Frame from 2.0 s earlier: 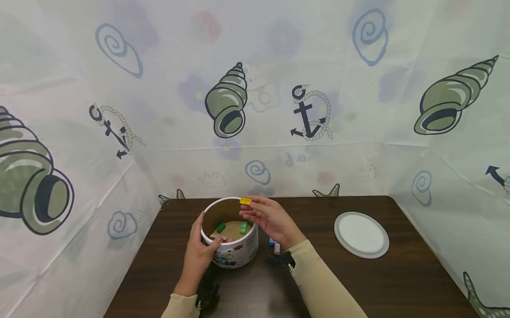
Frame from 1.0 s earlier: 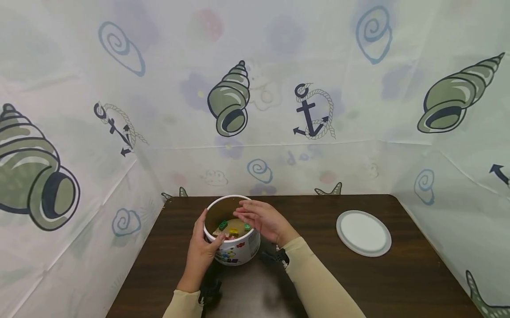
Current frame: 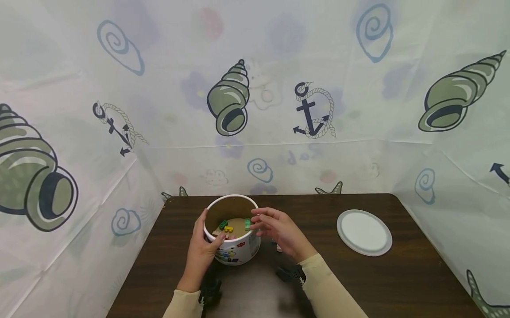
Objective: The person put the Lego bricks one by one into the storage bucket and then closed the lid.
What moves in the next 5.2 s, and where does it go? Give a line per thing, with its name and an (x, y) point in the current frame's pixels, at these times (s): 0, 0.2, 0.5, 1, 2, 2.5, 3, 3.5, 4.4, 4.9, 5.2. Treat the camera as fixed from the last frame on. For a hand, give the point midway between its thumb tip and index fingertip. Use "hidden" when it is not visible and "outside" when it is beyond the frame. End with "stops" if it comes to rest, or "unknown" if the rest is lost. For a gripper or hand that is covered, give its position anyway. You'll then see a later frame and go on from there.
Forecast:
long pink Lego brick: (279, 248) (279, 248) (279, 248) (279, 248) (281, 242) (284, 235) (285, 227) (277, 211) (239, 207) (231, 232) (231, 232)
right hand: (249, 215) (257, 218) (267, 223) (274, 232) (273, 240) (279, 230) (282, 227) (277, 210) (238, 208) stops

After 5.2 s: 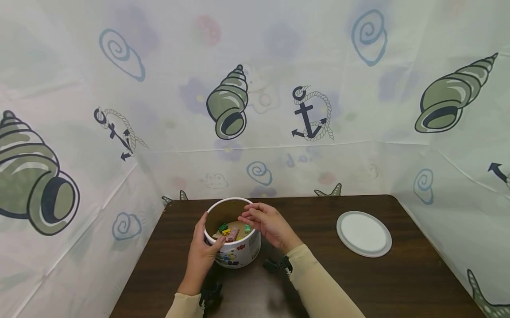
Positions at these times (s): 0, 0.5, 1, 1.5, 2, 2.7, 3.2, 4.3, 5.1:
blue Lego brick: (275, 237) (275, 237) (275, 237) (275, 235) (277, 232) (281, 227) (286, 221) (238, 209) (239, 233)
right hand: (240, 210) (253, 211) (270, 225) (270, 231) (267, 234) (276, 229) (282, 218) (234, 207) (238, 208)

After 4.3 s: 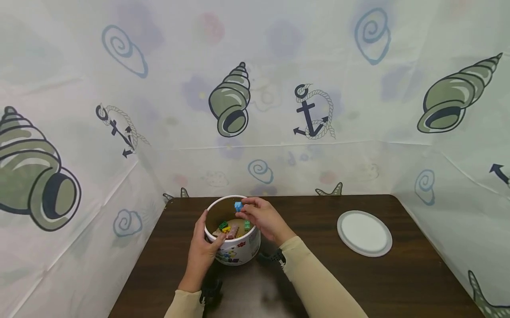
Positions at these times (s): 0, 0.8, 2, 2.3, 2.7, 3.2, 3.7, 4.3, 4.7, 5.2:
blue Lego brick: (239, 207) (241, 230) (241, 230) (241, 230) (241, 230) (241, 230) (241, 230) (241, 230) (241, 230) hidden
round white bucket lid: (364, 233) (364, 233) (362, 232) (361, 233) (357, 234) (355, 231) (354, 208) (314, 198) (267, 203) (231, 211)
left hand: (210, 221) (210, 222) (326, 238) (330, 239) (335, 239) (330, 237) (322, 215) (270, 201) (231, 201) (200, 208)
right hand: (236, 205) (239, 206) (378, 226) (385, 237) (379, 240) (378, 234) (376, 213) (337, 201) (292, 203) (254, 216)

